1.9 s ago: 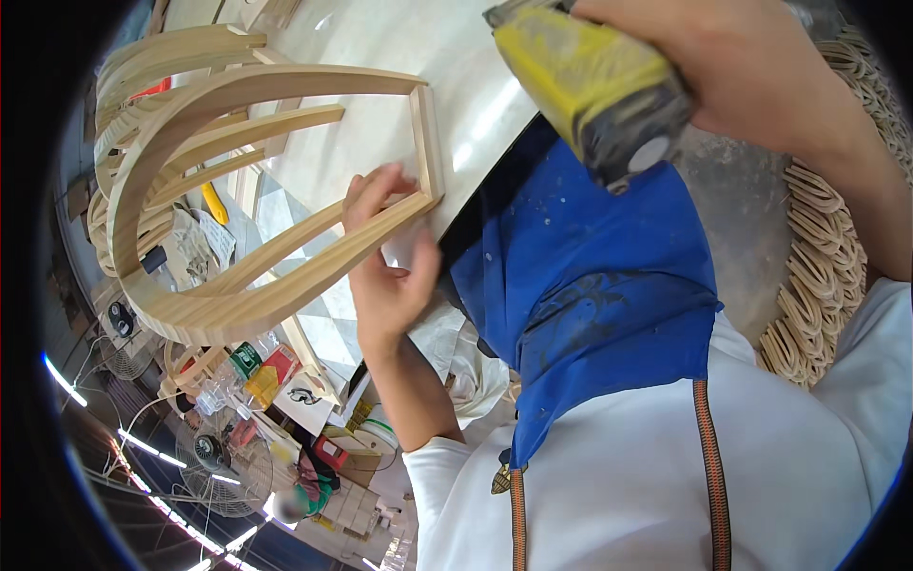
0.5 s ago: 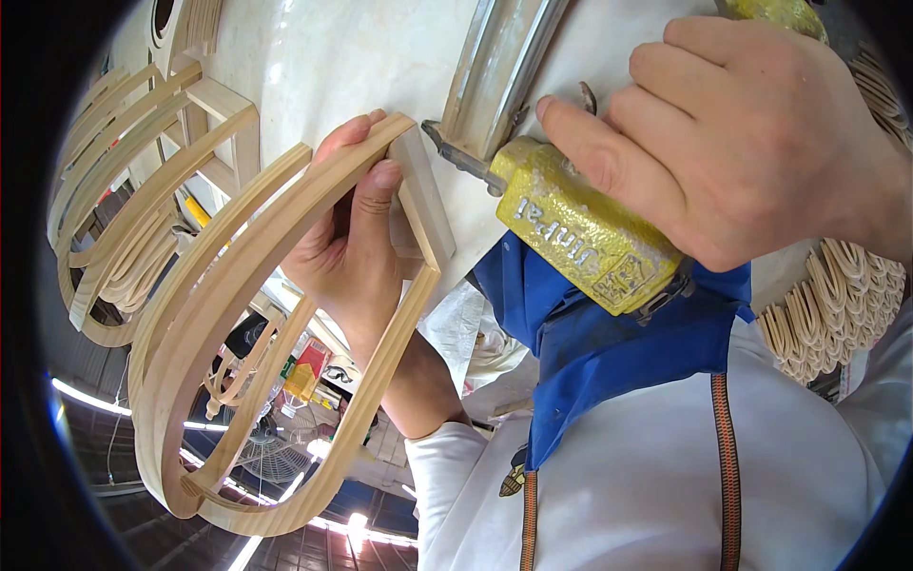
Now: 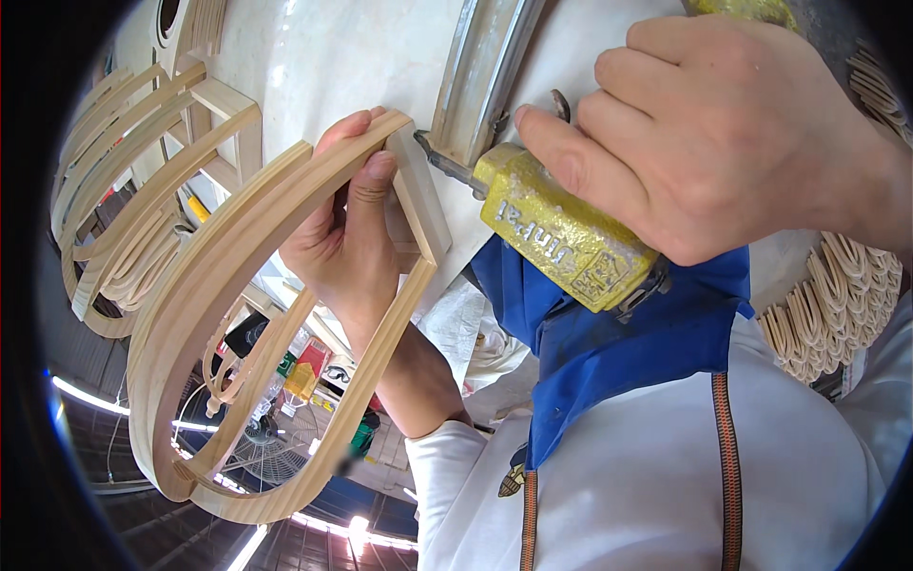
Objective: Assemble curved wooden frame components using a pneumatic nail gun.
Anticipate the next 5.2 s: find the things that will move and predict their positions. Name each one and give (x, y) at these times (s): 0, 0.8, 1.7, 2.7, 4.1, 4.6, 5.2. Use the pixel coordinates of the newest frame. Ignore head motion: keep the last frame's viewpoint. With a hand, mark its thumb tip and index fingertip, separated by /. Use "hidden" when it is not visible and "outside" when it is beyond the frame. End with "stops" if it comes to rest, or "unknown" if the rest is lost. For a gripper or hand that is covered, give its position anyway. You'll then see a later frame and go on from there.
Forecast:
yellow pneumatic nail gun: (571, 200) (565, 205) (560, 193) (530, 43) outside outside hidden
arched wooden frame: (257, 321) (263, 322) (262, 317) (254, 322) (235, 266) (232, 296) (232, 296)
short wooden slat: hidden hidden hidden hidden (243, 204) (286, 294) (471, 289)
left hand: (385, 151)/(359, 118) (388, 149)/(365, 118) (387, 153)/(368, 121) (389, 143)/(366, 111) (262, 206)/(246, 200) (292, 308)/(285, 299) (464, 295)/(406, 284)
right hand: (611, 133)/(554, 109) (608, 132)/(574, 109) (614, 115)/(600, 90) outside (385, 271)/(382, 240) (508, 301)/(487, 296) (499, 293)/(479, 273)

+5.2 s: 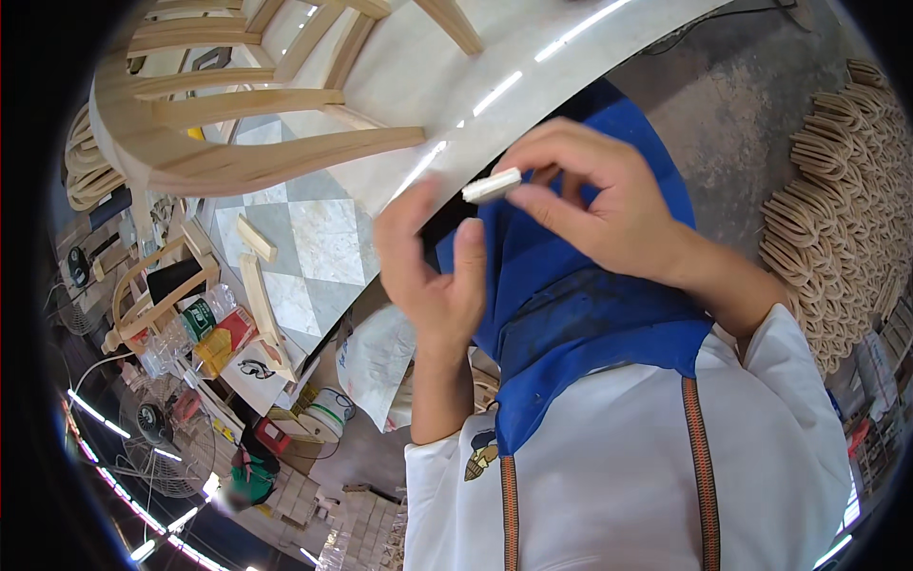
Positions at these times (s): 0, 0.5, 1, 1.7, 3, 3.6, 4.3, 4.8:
yellow pneumatic nail gun: hidden hidden hidden hidden hidden hidden (681, 87) (585, 149)
arched wooden frame: (250, 107) (247, 116) (268, 121) (282, 134) (276, 141) (254, 97) (253, 87) (279, 100)
short wooden slat: (492, 186) (496, 101) (473, 96) (459, 105) (460, 104) (462, 74) (463, 69) (454, 80)
left hand: (467, 215)/(415, 186) (450, 142)/(429, 116) (455, 143)/(433, 110) (459, 137)/(441, 114) (460, 135)/(446, 108) (456, 136)/(448, 106) (452, 135)/(445, 102) (451, 129)/(439, 99)
right hand: (520, 192)/(507, 168) (510, 87)/(498, 66) (499, 81)/(488, 67) (481, 86)/(475, 74) (489, 86)/(469, 77) outside (697, 100)/(677, 74) (583, 139)/(547, 138)

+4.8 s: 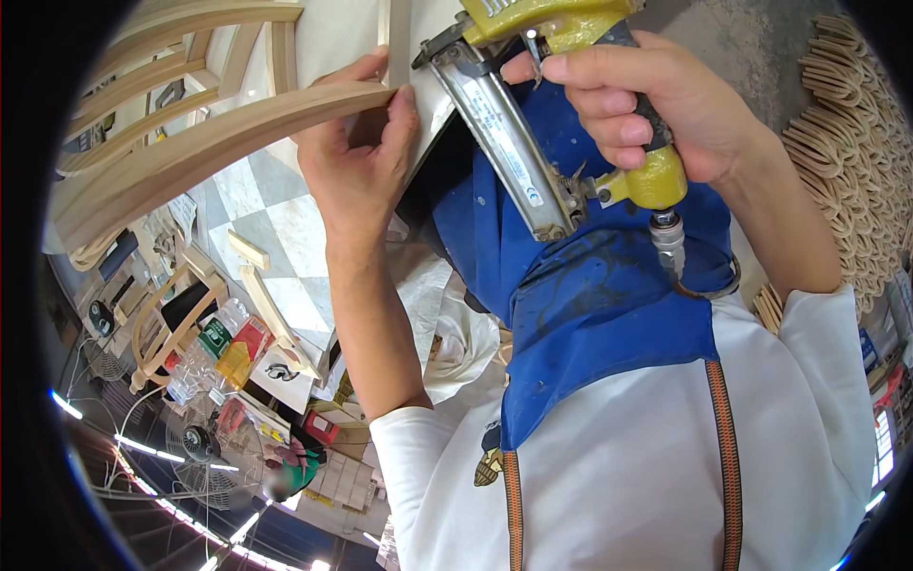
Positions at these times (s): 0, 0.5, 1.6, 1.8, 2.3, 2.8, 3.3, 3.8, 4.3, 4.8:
yellow pneumatic nail gun: (549, 71) (546, 83) (539, 87) (545, 81) (537, 83) (542, 65) outside (573, 36) (571, 40) (564, 30)
arched wooden frame: (207, 114) (211, 112) (212, 116) (209, 114) (204, 116) (198, 109) (192, 114) (186, 137) (194, 106) (208, 90)
short wooden slat: (395, 36) (394, 38) (394, 43) (397, 37) (396, 38) (398, 27) (397, 36) (405, 54) stops
left hand: (405, 88)/(383, 59) (404, 90)/(378, 55) (404, 89)/(385, 65) (406, 87)/(385, 57) (408, 86)/(386, 59) (411, 88)/(393, 72) (405, 86)/(376, 62) (315, 99)/(306, 53) (387, 21)/outside (390, 19)/outside
right hand: (549, 62)/(513, 73) (543, 75)/(505, 84) (535, 88)/(518, 112) (551, 90)/(515, 108) (546, 84)/(508, 103) (545, 74)/(518, 102) outside outside (602, 4)/outside (589, 0)/outside

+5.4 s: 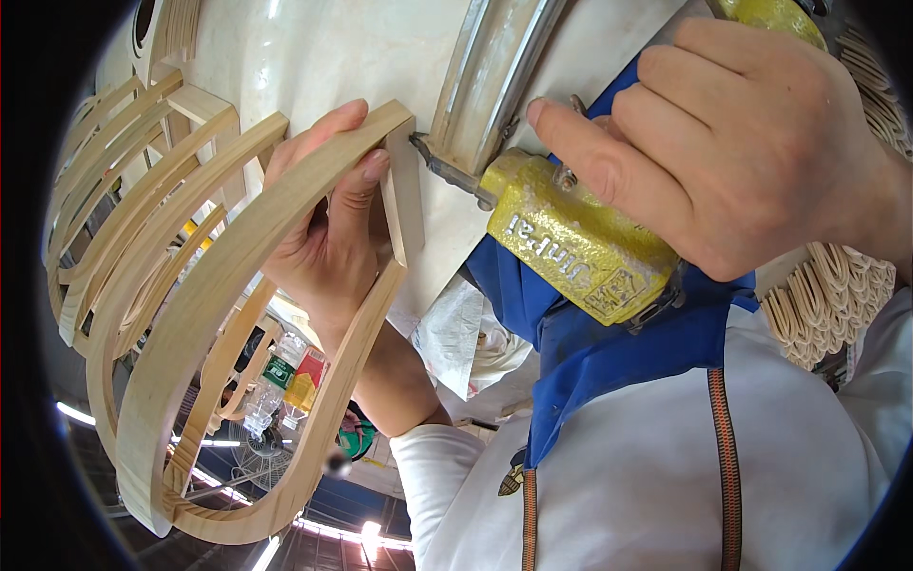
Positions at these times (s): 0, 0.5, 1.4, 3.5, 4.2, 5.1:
yellow pneumatic nail gun: (571, 211) (576, 209) (580, 210) (583, 212) outside hidden
arched wooden frame: (235, 321) (232, 325) (234, 321) (236, 319) (235, 268) (273, 104)
short wooden slat: (404, 193) (402, 195) (405, 193) (404, 193) (398, 204) (385, 202)
left hand: (370, 151)/(348, 115) (371, 150)/(349, 116) (381, 145)/(358, 112) (381, 140)/(358, 107) (302, 265)/(285, 201) (231, 205)/(219, 201)
right hand: (615, 137)/(577, 102) (616, 134)/(585, 101) (619, 138)/(590, 106) (603, 97)/(589, 69) unknown

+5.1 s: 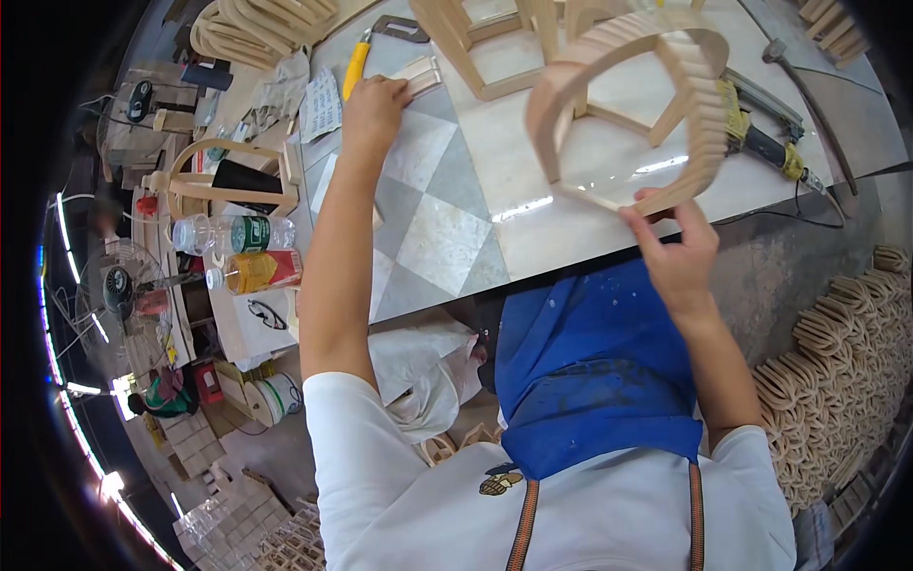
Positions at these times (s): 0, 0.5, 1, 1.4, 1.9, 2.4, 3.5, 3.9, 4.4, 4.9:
arched wooden frame: (628, 114) (552, 99) (552, 99) (493, 110) (493, 119) (485, 130) (483, 140) (486, 131) (498, 124) (499, 110)
short wooden slat: (589, 198) (573, 193) (555, 188) (541, 184) hidden hidden hidden hidden hidden hidden
short wooden slat: (417, 80) (382, 108) (607, 272) (633, 220) (627, 202) (608, 206) (604, 210) (606, 207) (613, 192) (615, 188)
left hand: (409, 94)/(402, 81) (371, 124)/(370, 112) (589, 289)/(591, 272) (563, 242)/(549, 205) (580, 231)/(585, 213) (586, 232)/(588, 204) (585, 230)/(597, 206) stops
right hand: (629, 209)/(648, 198) (589, 253)/(604, 228) (616, 295)/(619, 268) (660, 231)/(653, 217) (638, 211)/(636, 198) (629, 214)/(630, 203) (617, 216)/(625, 203) (622, 218)/(623, 200) unknown

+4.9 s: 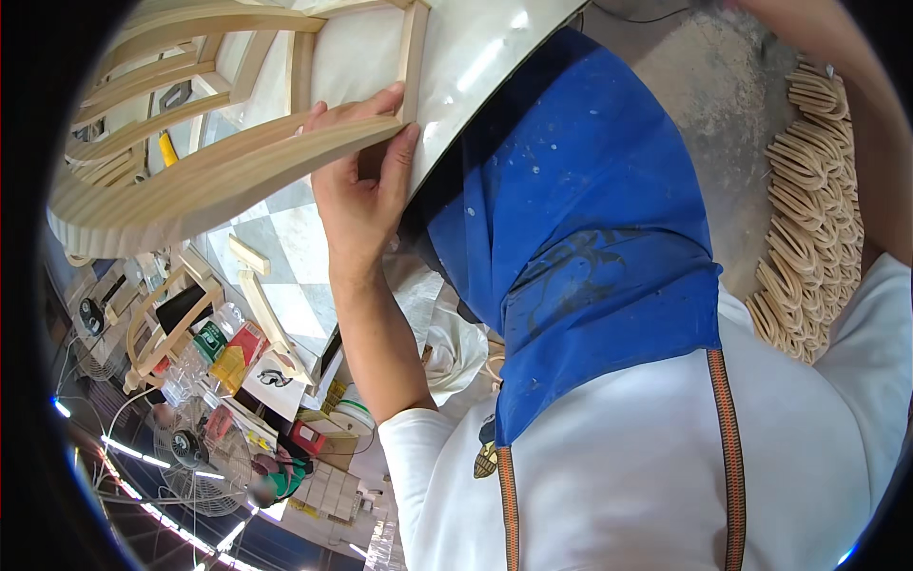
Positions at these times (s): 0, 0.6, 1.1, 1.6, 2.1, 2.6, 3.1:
yellow pneumatic nail gun: hidden (548, 128) (534, 137) (529, 141) (535, 141) (527, 137) (583, 79)
arched wooden frame: (221, 128) (228, 130) (230, 127) (230, 132) (228, 130) (227, 128) (204, 116)
short wooden slat: (412, 61) (404, 73) (404, 77) (405, 82) (404, 81) (405, 82) (408, 66)
left hand: (415, 128)/(401, 94) (405, 124)/(390, 92) (404, 125)/(388, 87) (406, 122)/(389, 93) (407, 122)/(391, 94) (407, 122)/(391, 94) (390, 141)/(394, 97)
right hand: outside (537, 107)/(513, 126) (541, 98)/(504, 121) (536, 103)/(505, 125) (547, 101)/(516, 126) (528, 116)/(505, 133) (583, 78)/(540, 75)

